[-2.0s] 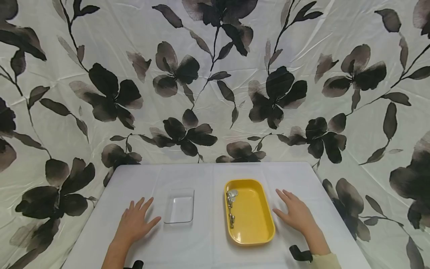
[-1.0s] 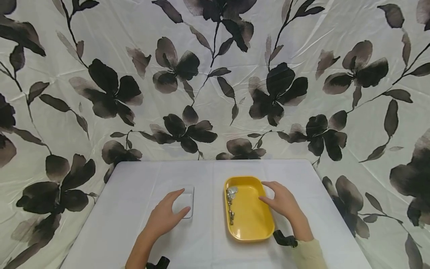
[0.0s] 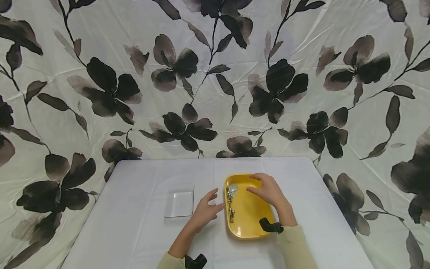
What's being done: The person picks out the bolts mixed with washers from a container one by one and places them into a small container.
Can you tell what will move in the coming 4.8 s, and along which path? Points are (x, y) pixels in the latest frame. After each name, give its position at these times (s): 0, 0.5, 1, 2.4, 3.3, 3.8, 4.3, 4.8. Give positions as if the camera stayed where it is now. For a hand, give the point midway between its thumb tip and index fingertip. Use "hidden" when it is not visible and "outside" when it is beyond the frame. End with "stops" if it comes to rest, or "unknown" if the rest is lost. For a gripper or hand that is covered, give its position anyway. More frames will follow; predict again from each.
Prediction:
small silver bolt: hidden hidden hidden (231, 202) (233, 196) (230, 192) (220, 186) (209, 183)
left hand: (216, 195) (221, 205) (221, 208) (221, 208) (221, 209) (205, 206) (168, 198) (151, 198)
right hand: (241, 182) (232, 188) (226, 196) (227, 201) (228, 196) (226, 192) (217, 186) (206, 184)

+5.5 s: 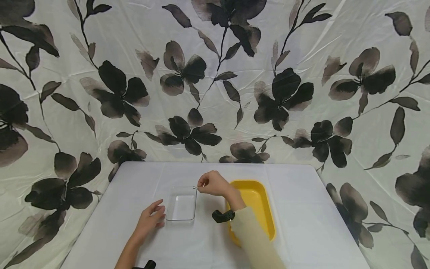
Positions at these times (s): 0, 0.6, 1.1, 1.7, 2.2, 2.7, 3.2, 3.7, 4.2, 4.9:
small silver bolt: (196, 188) (188, 190) (182, 191) (182, 197) (186, 201) stops
left hand: (158, 203) (164, 203) (164, 204) (165, 204) (164, 204) (164, 204) (163, 194) (185, 191) (205, 196) (220, 207)
right hand: (192, 188) (185, 190) (181, 191) (177, 196) (178, 196) (183, 195) (189, 191) (203, 186) (217, 184) (228, 189)

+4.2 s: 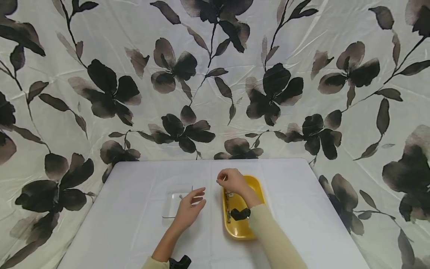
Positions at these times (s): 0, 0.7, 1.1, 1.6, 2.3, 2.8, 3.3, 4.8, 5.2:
thick silver bolt: hidden hidden hidden hidden hidden (228, 194) (227, 189) (201, 178) (195, 178)
left hand: (200, 193) (216, 203) (220, 209) (221, 210) (219, 211) (218, 212) (217, 211) (154, 196) (158, 198)
right hand: (211, 180) (223, 185) (225, 190) (223, 195) (222, 195) (222, 195) (222, 190) (195, 178) (191, 178)

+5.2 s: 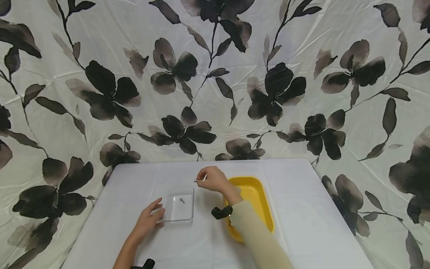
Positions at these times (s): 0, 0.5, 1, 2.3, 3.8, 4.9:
thick silver bolt: (197, 181) (186, 185) (181, 189) (175, 199) stops
left hand: (158, 202) (162, 203) (162, 204) (162, 202) (209, 202) (222, 209)
right hand: (192, 180) (182, 185) (177, 190) (184, 192) (222, 187) (222, 188)

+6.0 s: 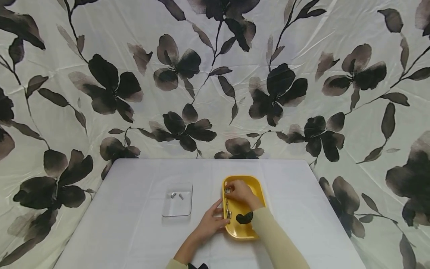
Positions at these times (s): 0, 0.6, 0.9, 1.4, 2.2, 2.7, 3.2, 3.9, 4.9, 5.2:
thick silver bolt: hidden hidden hidden (230, 197) (230, 191) (228, 187) (218, 183) (205, 184) (191, 185) (185, 188)
left hand: (220, 208) (220, 207) (220, 207) (220, 208) (218, 205) (206, 195) (185, 193) (161, 194) (160, 200) (160, 200)
right hand: (219, 191) (223, 192) (222, 194) (224, 197) (225, 193) (224, 187) (214, 183) (202, 183) (188, 185) (182, 187)

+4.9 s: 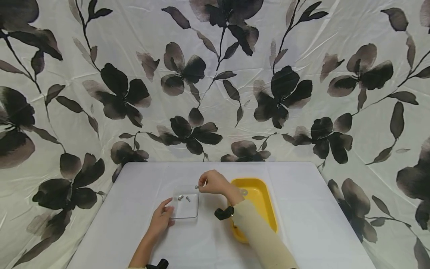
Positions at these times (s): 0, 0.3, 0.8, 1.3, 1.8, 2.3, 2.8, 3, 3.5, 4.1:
thick silver bolt: (198, 187) (192, 190) (188, 193) (188, 195) (191, 196) stops
left hand: (167, 201) (168, 201) (167, 202) (168, 202) (166, 199) (178, 196) (193, 197) (199, 197) (214, 203) (220, 210)
right hand: (194, 187) (189, 189) (185, 192) (183, 194) (188, 193) (196, 188) (206, 186) (211, 186) (221, 188) (227, 197)

